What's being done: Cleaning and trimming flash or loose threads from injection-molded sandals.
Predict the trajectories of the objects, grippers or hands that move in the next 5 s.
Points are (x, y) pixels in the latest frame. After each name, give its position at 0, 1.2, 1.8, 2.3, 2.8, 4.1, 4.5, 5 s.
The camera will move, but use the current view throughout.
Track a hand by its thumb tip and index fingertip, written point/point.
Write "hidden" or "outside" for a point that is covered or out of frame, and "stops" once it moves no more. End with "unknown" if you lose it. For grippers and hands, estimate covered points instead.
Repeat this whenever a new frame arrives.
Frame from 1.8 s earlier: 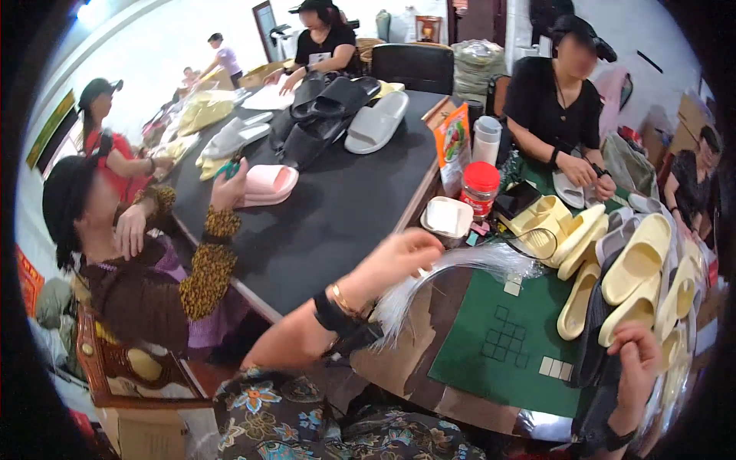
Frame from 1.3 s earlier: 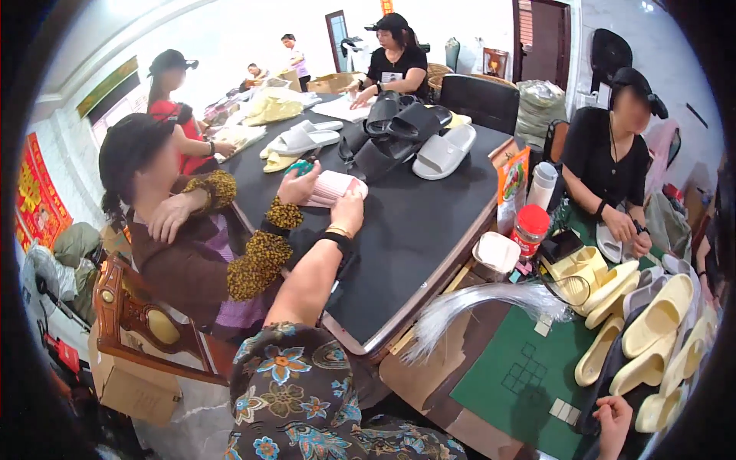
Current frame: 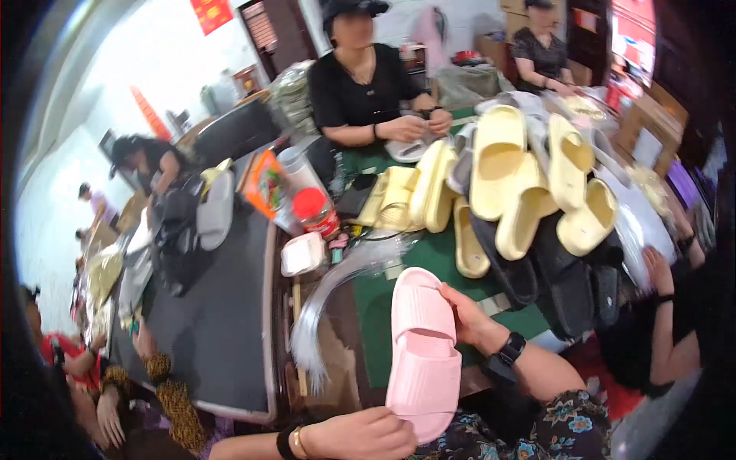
pink slide sandal: (423, 354) (388, 333) (381, 346) (386, 356) stops
pink slide sandal: (445, 345) (442, 325) (434, 339) (433, 334) stops
thin clear plastic loop fastener: hidden hidden hidden hidden hidden hidden (294, 352) (329, 366)
left hand: (395, 442)/(398, 438) (368, 314)/(349, 287) (370, 346)/(350, 315) (341, 290)/(332, 283) (335, 264)/(332, 268) (201, 286)/(211, 278) (314, 362)/(319, 365) (340, 373)/(347, 374)
right hand: (444, 279)/(418, 292) (450, 287)/(451, 270) (455, 322)/(448, 292) (453, 325)/(449, 297) (463, 335)/(461, 309) (455, 313)/(450, 290) (405, 377)/(391, 362) (421, 385)/(409, 359)

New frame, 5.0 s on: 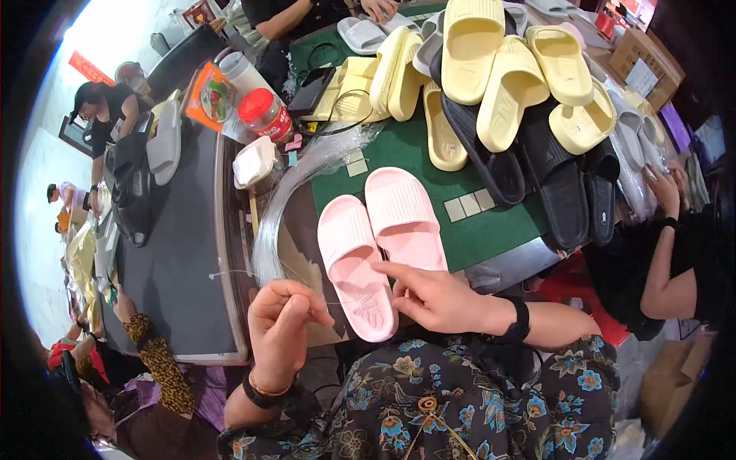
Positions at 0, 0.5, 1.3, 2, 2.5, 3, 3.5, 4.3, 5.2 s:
thin clear plastic loop fastener: (282, 287) (364, 333) hidden hidden (395, 319) (384, 297) (366, 248) (374, 235) (358, 199)
left hand: (296, 296)/(304, 295) (353, 316)/(360, 324) (354, 310)/(353, 325) (356, 319)/(356, 330) (372, 315)/(368, 324) (357, 278)/(357, 293) (335, 256)/(330, 264) (326, 214)/(320, 216) (332, 210)/(328, 209)
right hand: (399, 302)/(382, 269) (436, 333)/(434, 323) (425, 301)/(423, 288) (405, 294)/(395, 285) (436, 334)/(439, 328) (421, 316)/(433, 314) (408, 253)/(416, 252) (407, 248)/(407, 239) (391, 166)/(390, 157)

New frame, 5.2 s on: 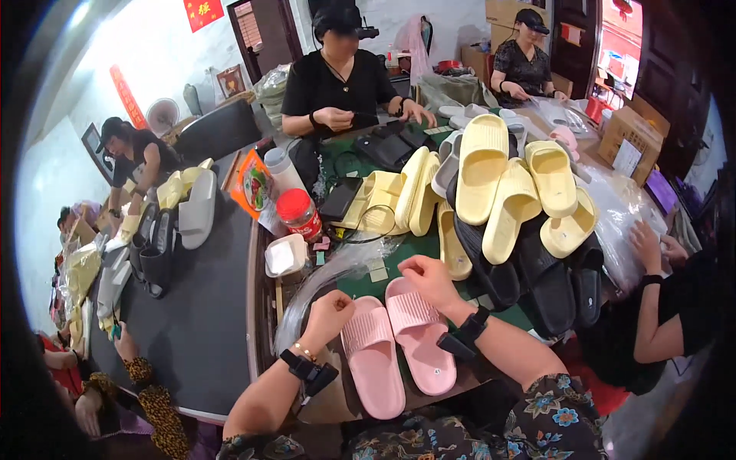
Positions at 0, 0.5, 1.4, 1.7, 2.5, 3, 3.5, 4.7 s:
thin clear plastic loop fastener: (377, 299) (375, 296) (374, 298) (376, 299) (377, 304) (376, 301) (377, 307) (391, 350)
left hand: (354, 306)/(349, 305) (363, 300)/(363, 300) (369, 302)/(366, 303) (372, 303)/(369, 304) (374, 307)/(374, 307) (372, 305)/(368, 303) (373, 307)/(370, 304) (268, 405)/(266, 419)
right hand: (407, 273)/(406, 265) (384, 291)/(380, 288) (380, 299)/(379, 296) (381, 300)/(380, 297) (382, 304)/(376, 295) (381, 303)/(376, 293) (381, 303)/(381, 301) (396, 350)/(408, 347)

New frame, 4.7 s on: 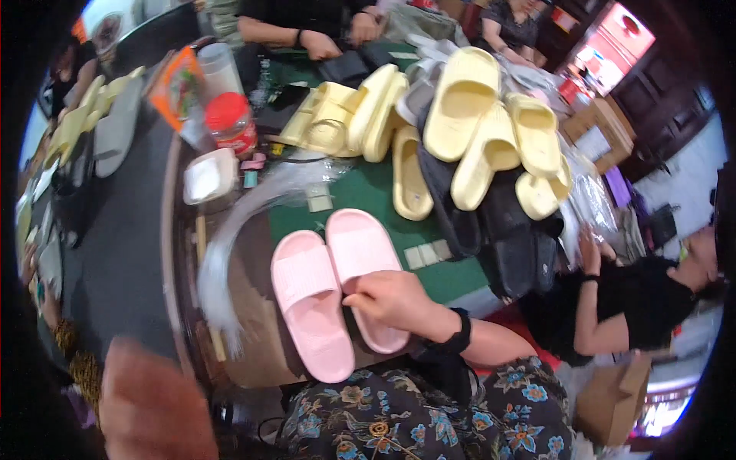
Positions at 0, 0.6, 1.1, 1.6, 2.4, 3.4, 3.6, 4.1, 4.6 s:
pink slide sandal: (311, 305) (330, 300) (525, 101) (515, 106) stops
pink slide sandal: (368, 270) (381, 266) (570, 101) (556, 122) (561, 128) stops
black slide sandal: hidden hidden hidden hidden (67, 182) (67, 182) (71, 166) (67, 204) (214, 428)
black slide sandal: hidden hidden hidden hidden (64, 186) (64, 186) (64, 186) (68, 224) (231, 223)
right hand: (349, 300)/(362, 296) (352, 290)/(369, 294) (561, 103)/(568, 124) (518, 152)/(520, 148) (382, 244)/(383, 230) (381, 246)/(383, 231) (381, 246)/(383, 234) (380, 248)/(381, 234) (374, 245)/(370, 226)

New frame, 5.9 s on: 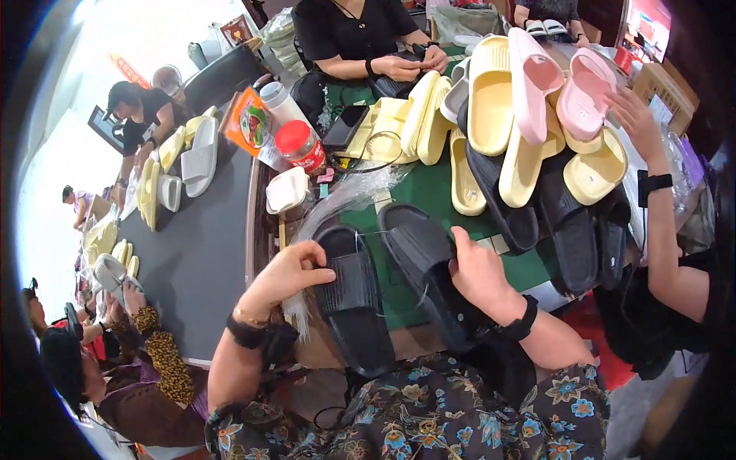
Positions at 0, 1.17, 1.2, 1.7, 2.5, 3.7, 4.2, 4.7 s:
black slide sandal: (431, 274) (408, 274) stops
thin clear plastic loop fastener: (366, 235) (389, 288) (390, 288) (392, 290) (399, 294) (389, 302) stops
left hand: (331, 278)/(320, 266) (370, 300)/(367, 272) (373, 303)/(374, 282) (382, 302)/(383, 299) (386, 303)/(386, 295) (365, 287)/(341, 250) (334, 246)/(325, 237) (333, 253)/(320, 234)
right hand: (457, 260)/(460, 232) (407, 294)/(409, 288) (408, 292)/(409, 286) (403, 300)/(390, 278) (410, 296)/(406, 289) (375, 224)/(369, 193) (328, 182)/(310, 164) (339, 135)/(325, 78)

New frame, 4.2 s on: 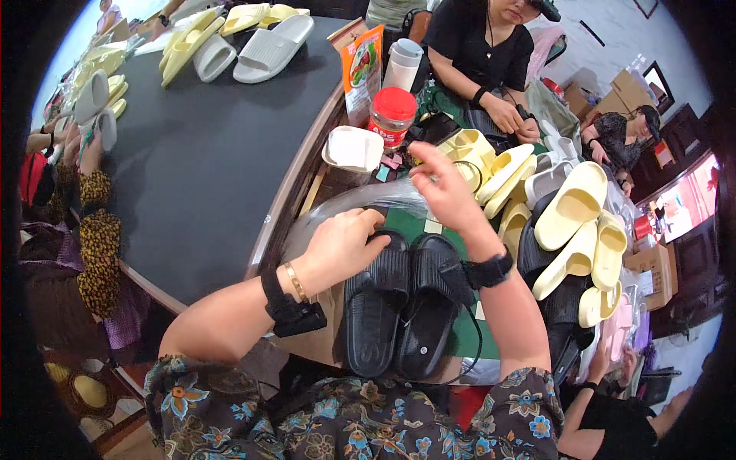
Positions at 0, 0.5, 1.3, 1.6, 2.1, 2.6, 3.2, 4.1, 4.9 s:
thin clear plastic loop fastener: hidden (504, 159) (435, 289) (399, 300) (393, 281) (373, 309) (373, 311) (393, 297) (392, 306)
left hand: (386, 241)/(375, 225) (365, 242)/(359, 213) (405, 300)/(422, 284) (399, 247)/(399, 268) (383, 305)/(354, 315) (349, 329)/(327, 323) (357, 343)/(321, 336) (372, 319)/(337, 310) (370, 250)/(366, 233)
right hand: (417, 177)/(410, 147) (523, 177)/(549, 126) (424, 336)/(422, 300) (417, 355)/(412, 323) (409, 376)/(408, 351) (402, 395)/(402, 379) (403, 395)/(406, 381) (414, 350)/(421, 320) (415, 332)/(426, 301)

